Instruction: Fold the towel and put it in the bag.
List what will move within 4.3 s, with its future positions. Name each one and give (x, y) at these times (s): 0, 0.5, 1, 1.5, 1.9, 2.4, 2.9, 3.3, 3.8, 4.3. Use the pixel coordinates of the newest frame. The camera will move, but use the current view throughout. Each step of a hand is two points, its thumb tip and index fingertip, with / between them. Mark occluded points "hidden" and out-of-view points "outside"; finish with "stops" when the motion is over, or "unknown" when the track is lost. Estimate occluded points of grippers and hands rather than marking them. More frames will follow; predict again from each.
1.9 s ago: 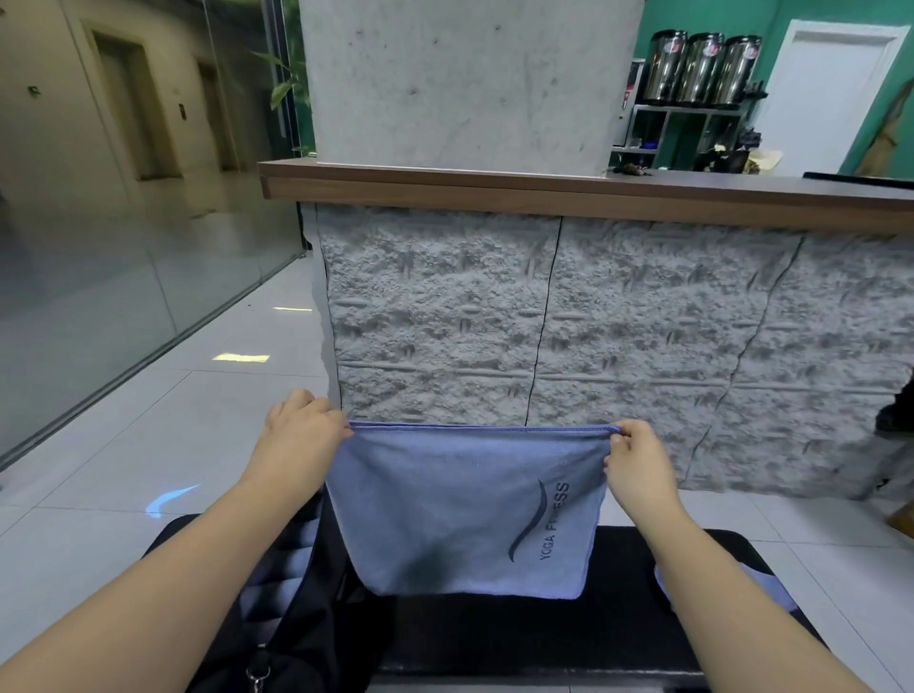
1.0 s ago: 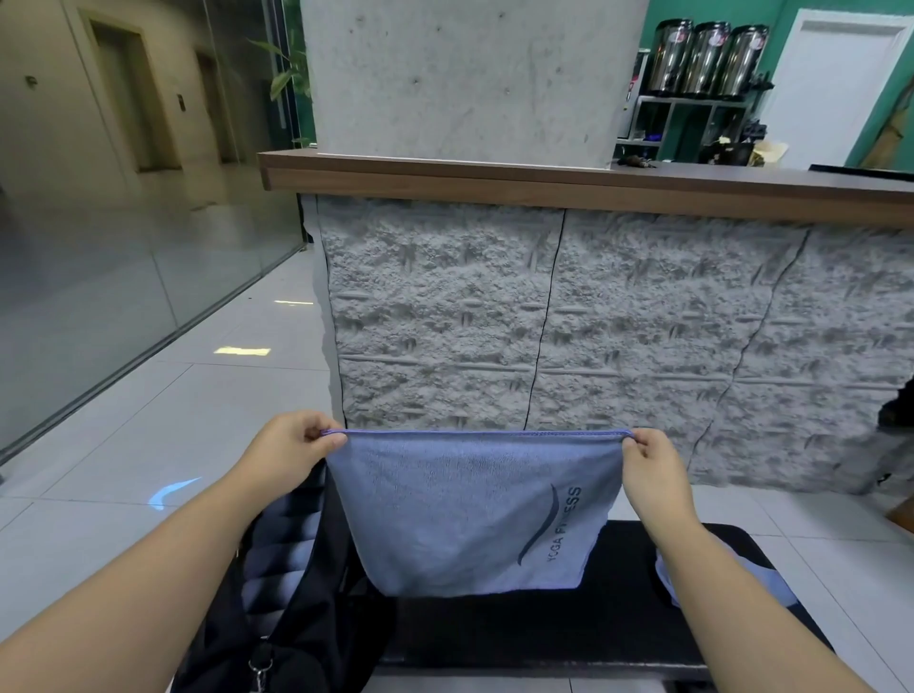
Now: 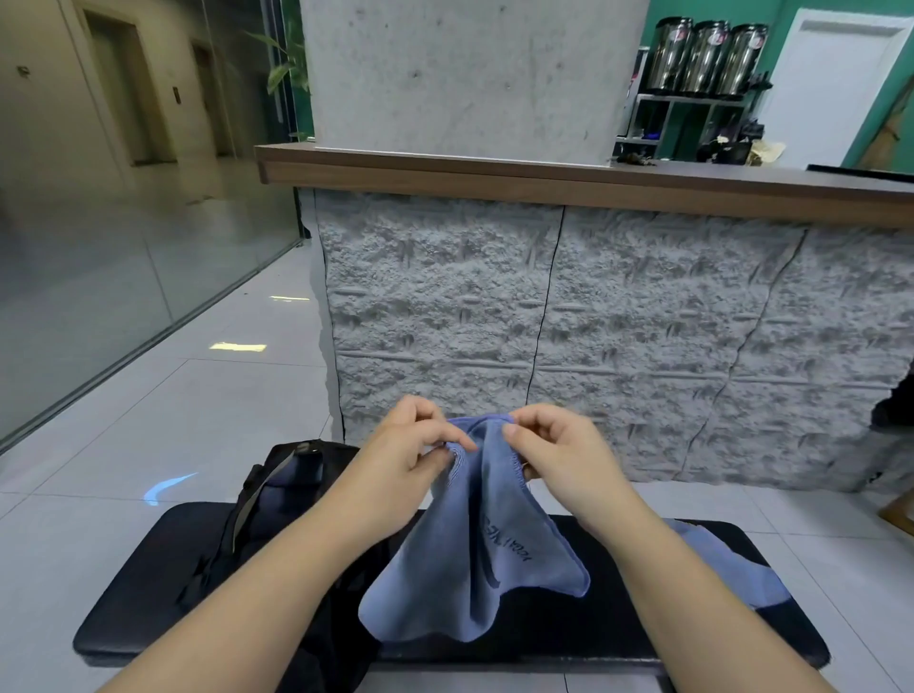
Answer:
blue towel: (468, 536) (445, 575) (446, 569) (475, 564) (488, 551) (494, 556) (485, 551) (487, 557) (488, 551) (482, 558)
left hand: (447, 448)/(480, 450) (457, 453)/(469, 451) (458, 461)/(458, 467) (455, 517)/(439, 509) (454, 522)/(419, 543) (417, 475)/(412, 495) (416, 519)/(415, 508) (413, 503)/(408, 512) (398, 486)/(439, 499) (424, 488)/(405, 499)
right hand: (504, 424)/(496, 432) (469, 451)/(458, 449) (450, 475)/(449, 466) (485, 469)/(482, 468) (510, 464)/(508, 464) (510, 460)/(505, 459) (501, 474)/(495, 475) (505, 472)/(499, 472) (542, 467)/(540, 468) (552, 467)/(539, 462)

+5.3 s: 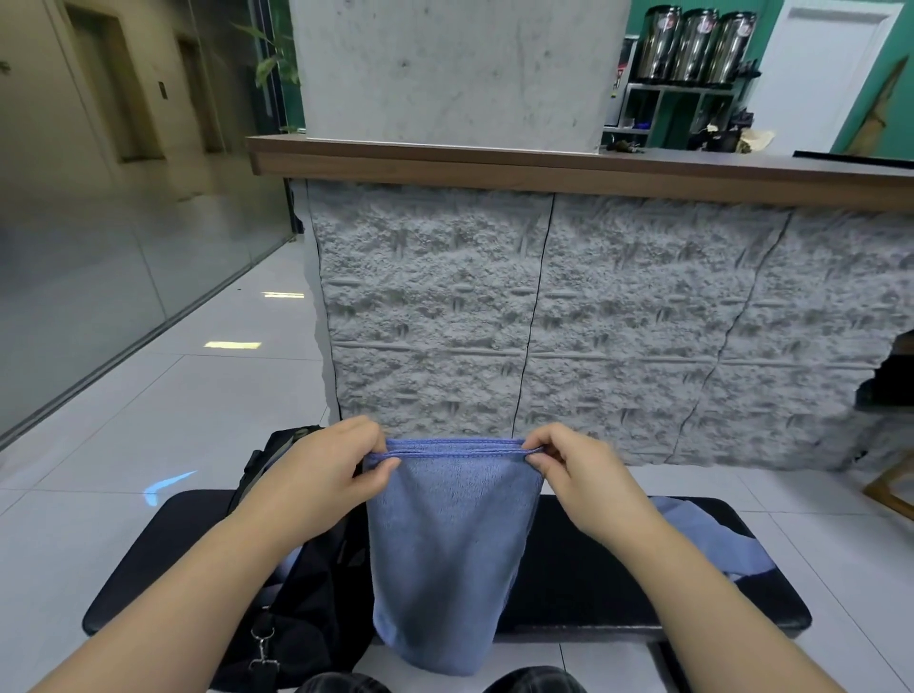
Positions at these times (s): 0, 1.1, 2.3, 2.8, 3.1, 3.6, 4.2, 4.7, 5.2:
left hand: (392, 464)/(369, 469) (412, 489)/(419, 485) (433, 552)/(436, 527) (429, 625)/(436, 581) (403, 634)/(416, 583) (392, 636)/(412, 602) (404, 632)/(427, 610) (411, 587)/(416, 598) (410, 609)/(406, 614)
right hand: (527, 451)/(521, 453) (511, 493)/(506, 494) (495, 543)/(496, 536) (498, 591)/(500, 596) (491, 599)/(501, 608) (500, 608)/(505, 613) (452, 649)/(457, 613) (469, 621)/(468, 610) (488, 604)/(489, 608)

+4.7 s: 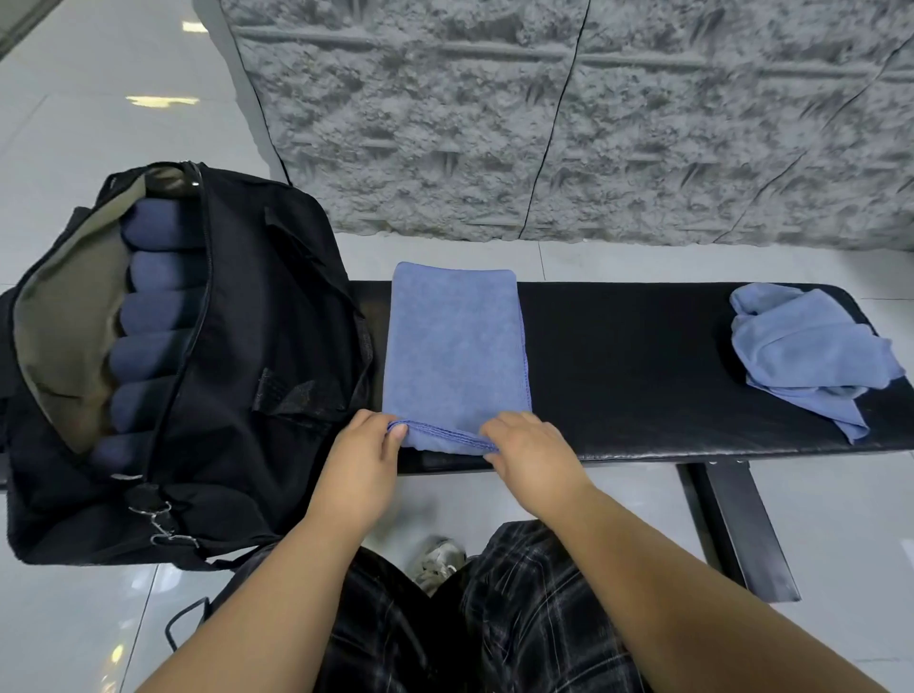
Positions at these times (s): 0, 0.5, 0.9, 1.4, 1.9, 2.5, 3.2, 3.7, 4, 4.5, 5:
blue towel: (457, 360) (456, 380) (454, 379) (456, 371) (460, 386) (459, 380) (461, 401) (460, 392) (458, 399) (462, 411) (462, 399)
left hand: (397, 421)/(406, 432) (398, 444)/(394, 448) (441, 514)/(441, 480) (435, 448)/(430, 450) (430, 433)/(422, 433) (419, 487)/(437, 441) (418, 442)/(424, 426) (423, 465)/(433, 419) (429, 443)/(431, 413) (411, 434)/(435, 423) (426, 447)/(445, 409)
right hand: (485, 455)/(482, 440) (513, 436)/(513, 437) (513, 437)/(502, 430) (495, 431)/(495, 423) (517, 433)/(521, 451) (510, 443)/(504, 422) (512, 430)/(512, 433) (495, 429)/(505, 420) (497, 442)/(494, 414) (506, 424)/(504, 416) (512, 413)/(495, 413)

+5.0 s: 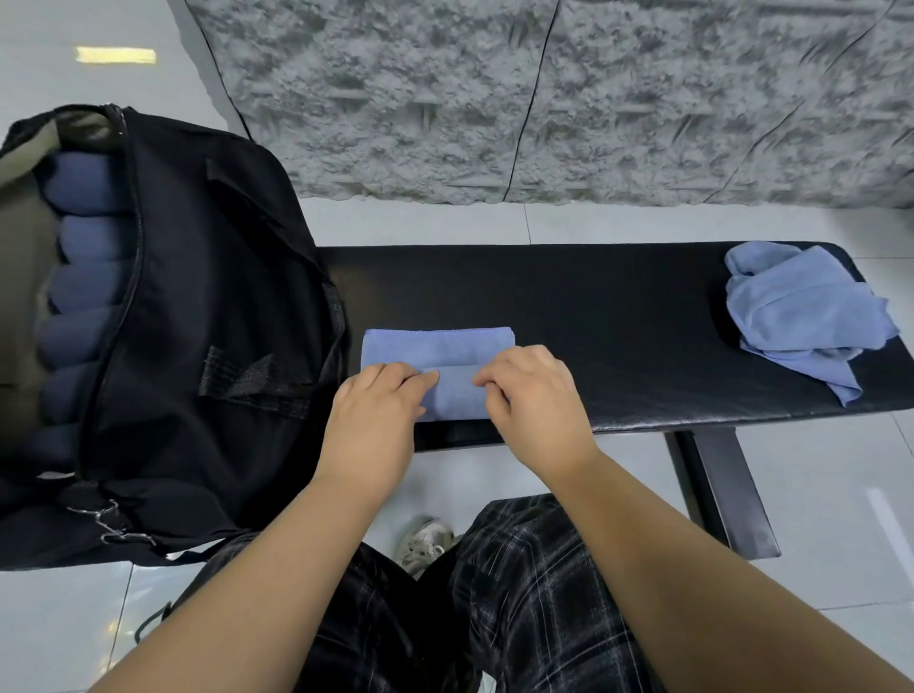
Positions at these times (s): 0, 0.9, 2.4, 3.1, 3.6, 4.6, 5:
blue towel: (443, 373) (442, 352) (352, 347) outside outside (59, 202) (96, 185)
black duffel bag: (154, 340) (154, 340) (154, 340) (169, 385) (192, 383) (215, 378) (214, 381)
left hand: (406, 425)/(425, 384) (403, 361)/(420, 349) (268, 263)/(309, 247) outside outside outside outside
right hand: (497, 387)/(479, 387) (478, 350)/(457, 313) (288, 361)/(277, 282) outside/(39, 54) (46, 212)/(56, 137) (140, 217)/(108, 190) (156, 247)/(135, 208)

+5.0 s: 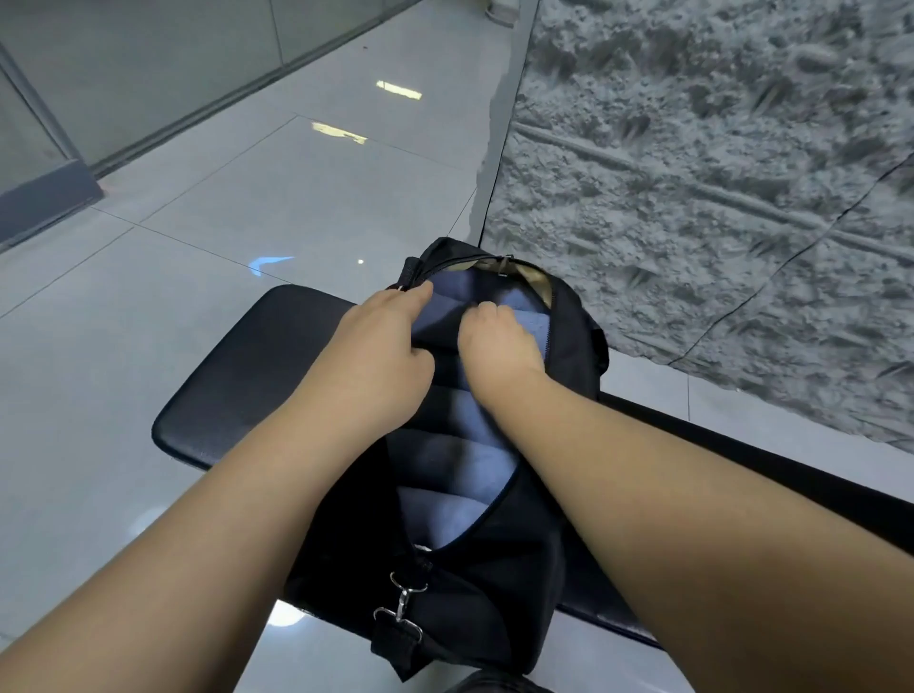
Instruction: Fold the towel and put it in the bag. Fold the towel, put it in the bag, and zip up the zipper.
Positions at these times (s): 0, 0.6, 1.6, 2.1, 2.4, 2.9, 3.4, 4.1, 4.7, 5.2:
blue towel: (486, 297) (511, 294) hidden hidden hidden hidden hidden hidden hidden hidden
black duffel bag: (443, 464) (440, 462) (423, 404) stops
left hand: (407, 340)/(429, 272) (538, 381)/(548, 322) outside outside outside unknown
right hand: (485, 349)/(478, 312) (583, 372)/(574, 300) outside outside outside unknown

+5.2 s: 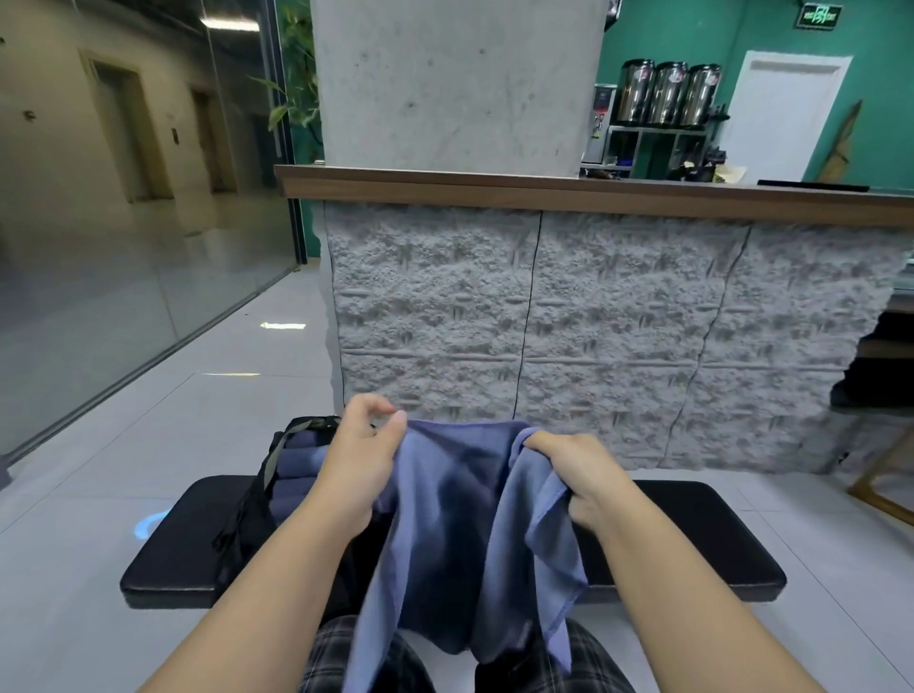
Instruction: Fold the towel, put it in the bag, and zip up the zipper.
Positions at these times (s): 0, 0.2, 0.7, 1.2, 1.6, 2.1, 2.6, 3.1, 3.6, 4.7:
blue towel: (464, 536) (452, 557) (463, 547) (490, 559) (474, 560) (469, 555) (472, 559) (508, 519) (542, 464) (488, 450)
left hand: (400, 411)/(398, 413) (467, 438)/(487, 434) (435, 418)/(449, 423) (464, 455)/(512, 431) (481, 427)/(491, 425) (477, 420)/(482, 423) (479, 418)/(462, 429) (477, 449)/(475, 450) (397, 424)/(381, 434) (325, 319)/(336, 319)
right hand: (524, 453)/(524, 460) (497, 455)/(483, 447) (480, 453)/(479, 449) (500, 415)/(479, 438) (485, 436)/(451, 433) (484, 437)/(447, 428) (473, 443)/(447, 425) (538, 350)/(519, 355) (656, 313)/(635, 311) (683, 347)/(656, 344)

